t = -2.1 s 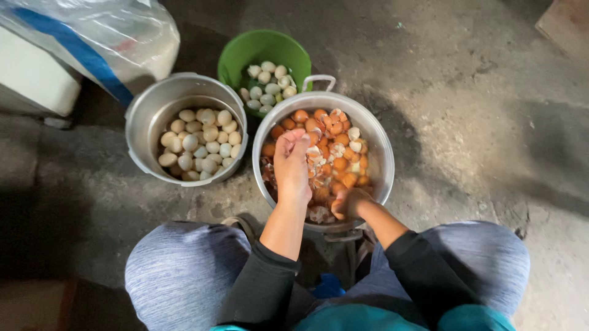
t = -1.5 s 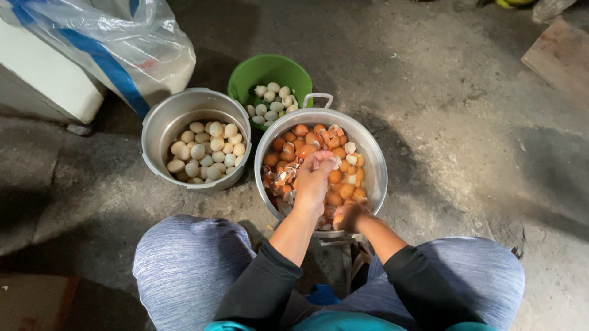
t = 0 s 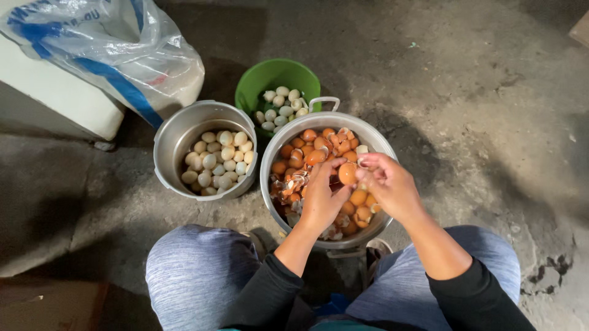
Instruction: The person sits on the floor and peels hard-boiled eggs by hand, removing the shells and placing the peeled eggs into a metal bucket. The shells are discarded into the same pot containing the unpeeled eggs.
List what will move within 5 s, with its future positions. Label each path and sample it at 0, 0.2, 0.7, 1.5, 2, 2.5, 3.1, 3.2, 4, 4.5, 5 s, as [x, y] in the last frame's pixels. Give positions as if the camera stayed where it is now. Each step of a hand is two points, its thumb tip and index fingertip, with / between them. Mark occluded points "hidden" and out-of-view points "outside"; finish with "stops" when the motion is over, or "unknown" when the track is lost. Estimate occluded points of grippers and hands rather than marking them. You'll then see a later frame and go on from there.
hard-boiled egg: [348, 173] [351, 173] [344, 172] [338, 172] [338, 171] [339, 176] [338, 178] [339, 175] [332, 176] stops
left hand: [352, 187]/[343, 161] [353, 188]/[348, 159] [351, 186]/[345, 158] [345, 184]/[335, 159] [341, 181]/[333, 160] [335, 173]/[337, 161] [326, 167]/[336, 165] [338, 176]/[336, 165] [342, 187]/[335, 161] [332, 176]/[327, 165] [326, 168]/[333, 168]
right hand: [357, 173]/[358, 161] [354, 181]/[356, 162] [355, 180]/[354, 168] [349, 179]/[350, 161] [367, 164]/[361, 157] [352, 181]/[348, 162] [346, 184]/[342, 163] [345, 184]/[343, 162] [359, 177]/[351, 163] [338, 187]/[341, 161] [348, 176]/[351, 166]

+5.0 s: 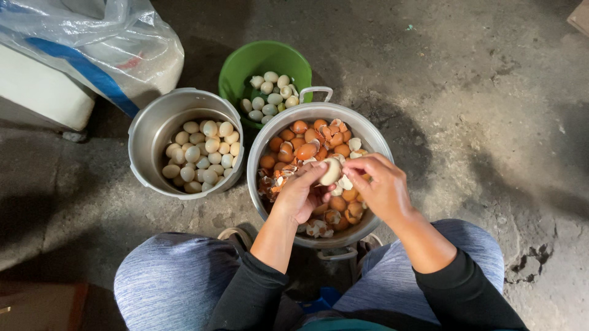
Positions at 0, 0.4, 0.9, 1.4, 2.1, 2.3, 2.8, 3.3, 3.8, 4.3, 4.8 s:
hard-boiled egg: [329, 171] [325, 171] [328, 174] [330, 170] [331, 170] [337, 170] [343, 165] [339, 168] [284, 159] hidden hidden
left hand: [322, 163]/[329, 164] [315, 163]/[326, 165] [315, 164]/[329, 168] [316, 164]/[327, 163] [316, 170]/[323, 160] [312, 172]/[310, 161] [302, 167]/[303, 160] [304, 172]/[302, 174] [267, 170]/[261, 169] [268, 166]/[264, 165] [276, 165]/[274, 164]
right hand: [346, 173]/[349, 163] [347, 171]/[345, 157] [348, 169]/[349, 162] [332, 183]/[337, 172] [340, 156]/[331, 158] [334, 159]/[333, 159] [347, 156]/[338, 158] [338, 156]/[331, 159] [279, 151]/[280, 153] [316, 154]/[303, 145] [341, 152]/[339, 146]

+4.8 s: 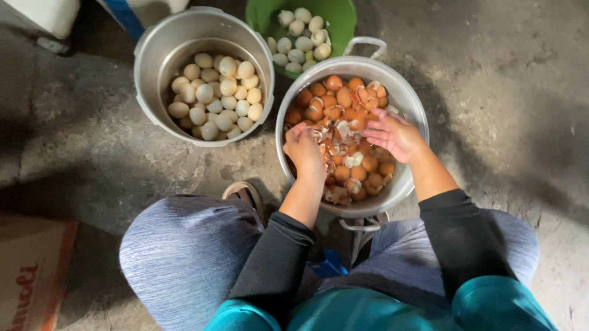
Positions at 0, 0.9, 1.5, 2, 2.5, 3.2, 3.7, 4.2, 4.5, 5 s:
left hand: [308, 128]/[305, 125] [320, 127]/[317, 124] [333, 126]/[332, 123] [337, 128]/[336, 124] [341, 130]/[338, 126] [378, 157]/[383, 145] [395, 166]/[401, 145] [398, 164]/[402, 145] [395, 163]/[399, 146] [399, 167]/[400, 143]
right hand: [376, 125]/[374, 117] [354, 189]/[359, 176] [358, 197]/[368, 190] [359, 183]/[370, 168] [366, 188]/[361, 186] [386, 180]/[403, 149] [404, 181]/[415, 163] [408, 179]/[419, 162] [404, 181]/[414, 172] [408, 169]/[416, 151]

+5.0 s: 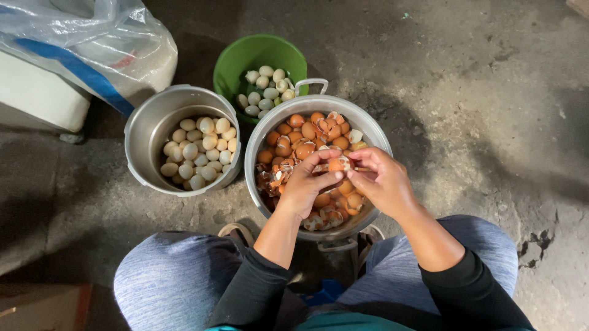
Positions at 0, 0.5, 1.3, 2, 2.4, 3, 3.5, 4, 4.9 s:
hard-boiled egg: [339, 165] [340, 165] [343, 160] [336, 162] [329, 162] [321, 166] [314, 165] [313, 165] [344, 166]
left hand: [340, 173]/[338, 153] [344, 170]/[342, 152] [350, 167]/[340, 147] [346, 179]/[341, 148] [338, 182]/[330, 143] [329, 176]/[324, 151] [322, 166]/[314, 150] [324, 167]/[315, 151] [316, 197]/[314, 185]
right hand: [351, 173]/[354, 156] [352, 170]/[350, 154] [356, 169]/[348, 145] [349, 171]/[343, 145] [350, 162]/[345, 147] [366, 153]/[362, 143] [326, 178]/[327, 153] [338, 166]/[335, 158] [343, 154]/[337, 157]

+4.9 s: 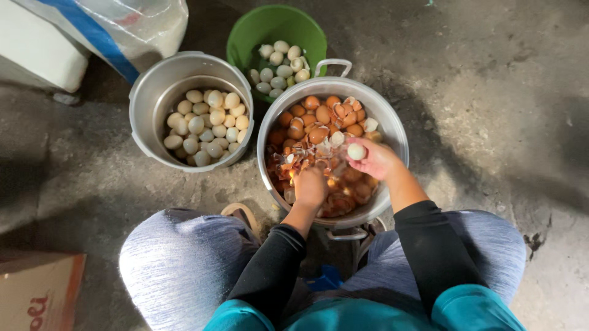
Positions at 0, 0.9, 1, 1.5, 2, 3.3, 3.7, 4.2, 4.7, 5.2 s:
hard-boiled egg: hidden hidden hidden hidden [342, 169] [356, 157] [361, 161] stops
left hand: [325, 180]/[324, 168] [309, 168]/[303, 167] [310, 168]/[305, 166] [313, 165]/[305, 162] [320, 162]/[309, 160] [364, 174]/[359, 143] [370, 180]/[364, 147] [371, 178]/[360, 142] [369, 172]/[360, 141] [365, 166]/[362, 143]
right hand: [357, 138]/[350, 141] [321, 111]/[316, 111] [335, 131]/[336, 131] [338, 179]/[341, 180] [337, 175]/[345, 157] [370, 165]/[372, 147] [379, 161]/[378, 149] [368, 170]/[367, 144] [374, 162]/[369, 142] [381, 157]/[372, 143]

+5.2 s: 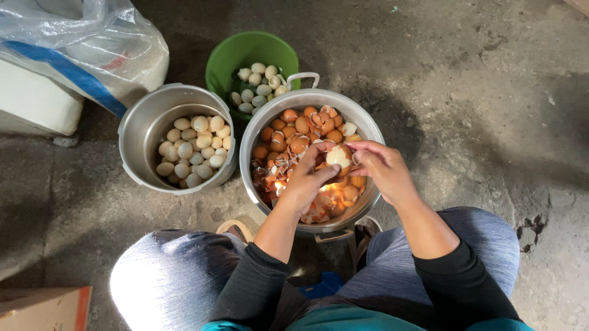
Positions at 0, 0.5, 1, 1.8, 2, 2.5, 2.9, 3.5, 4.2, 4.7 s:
hard-boiled egg: [339, 160] [339, 161] [327, 159] [337, 161] [338, 162] [334, 163] [334, 165] [332, 162] stops
left hand: [340, 167]/[336, 147] [339, 167]/[338, 148] [340, 169]/[333, 144] [345, 178]/[339, 148] [343, 181]/[342, 148] [344, 182]/[337, 149] [343, 182]/[335, 152] [339, 177]/[335, 143] [338, 168]/[336, 144] [326, 156]/[335, 145]
right hand: [356, 157]/[348, 146] [356, 160]/[349, 146] [370, 155]/[357, 143] [355, 164]/[354, 150] [357, 165]/[351, 148] [351, 164]/[346, 151] [355, 163]/[350, 149] [368, 159]/[361, 148] [341, 171]/[341, 150] [362, 157]/[355, 140]

